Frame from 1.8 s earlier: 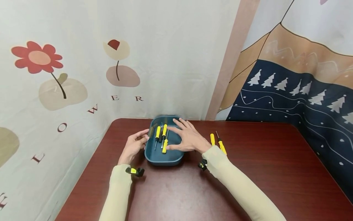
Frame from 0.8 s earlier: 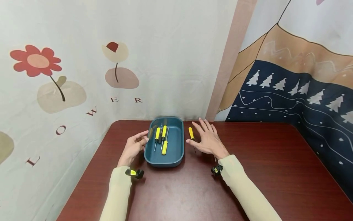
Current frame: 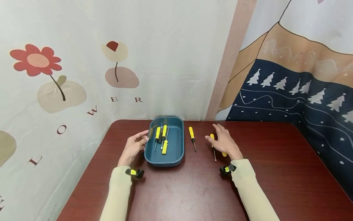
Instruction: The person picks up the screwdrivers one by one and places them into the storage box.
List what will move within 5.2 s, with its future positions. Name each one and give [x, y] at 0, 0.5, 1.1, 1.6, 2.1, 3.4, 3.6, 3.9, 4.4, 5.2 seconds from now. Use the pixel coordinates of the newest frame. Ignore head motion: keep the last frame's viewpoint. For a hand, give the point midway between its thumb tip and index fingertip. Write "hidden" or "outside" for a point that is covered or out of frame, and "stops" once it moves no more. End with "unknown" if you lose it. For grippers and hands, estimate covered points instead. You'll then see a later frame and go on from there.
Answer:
yellow and black screwdriver: [223, 150] [223, 150] [221, 145] [222, 146] [222, 145] [218, 137] [216, 136] [213, 136] [207, 136] [195, 137]
right hand: [205, 131] [214, 136] [216, 141] [215, 142] [216, 142] [213, 134] [211, 133] [208, 133] [203, 134] [191, 134]

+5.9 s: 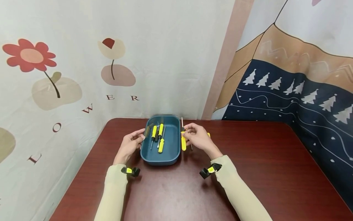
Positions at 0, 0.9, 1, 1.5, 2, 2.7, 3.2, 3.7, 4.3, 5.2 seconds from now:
yellow and black screwdriver: [183, 134] [175, 131] [174, 130] [170, 130] [167, 131] [167, 133] [166, 136] stops
right hand: [178, 132] [169, 128] [168, 127] [164, 127] [161, 128] [161, 132] [160, 133] [159, 134] stops

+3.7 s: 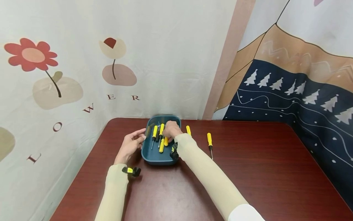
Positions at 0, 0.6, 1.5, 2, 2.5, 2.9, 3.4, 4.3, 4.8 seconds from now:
right hand: [160, 134] [160, 135] [159, 135] [159, 136] [157, 134] [157, 136] [162, 133] [183, 125] [195, 126]

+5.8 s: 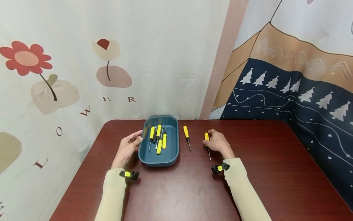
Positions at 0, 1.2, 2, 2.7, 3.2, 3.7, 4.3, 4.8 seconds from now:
yellow and black screwdriver: [208, 145] [210, 145] [206, 143] [201, 141] [197, 142] [195, 140] [183, 140] [176, 137]
right hand: [202, 136] [203, 136] [199, 134] [193, 131] [188, 131] [183, 130] [173, 129] [167, 126]

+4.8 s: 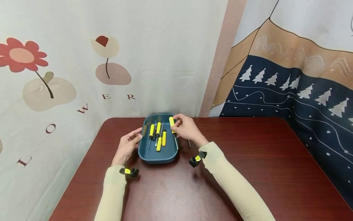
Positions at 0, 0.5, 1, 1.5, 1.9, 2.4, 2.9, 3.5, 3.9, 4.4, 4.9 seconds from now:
yellow and black screwdriver: [174, 132] [170, 130] [169, 131] [168, 130] [168, 131] [169, 134] hidden hidden hidden [167, 136] [168, 134]
right hand: [167, 123] [163, 122] [161, 123] [161, 124] [160, 127] stops

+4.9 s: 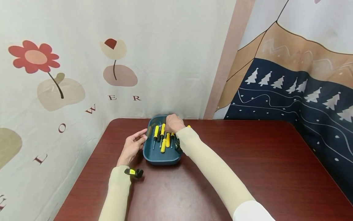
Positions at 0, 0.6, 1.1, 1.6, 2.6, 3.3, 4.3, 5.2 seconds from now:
yellow and black screwdriver: [189, 126] [189, 126] [189, 126] [189, 126] [189, 126] [193, 138] [193, 137] [188, 131]
right hand: [163, 129] [160, 124] [162, 124] [169, 121] [184, 123] [184, 130] [184, 127] [180, 119]

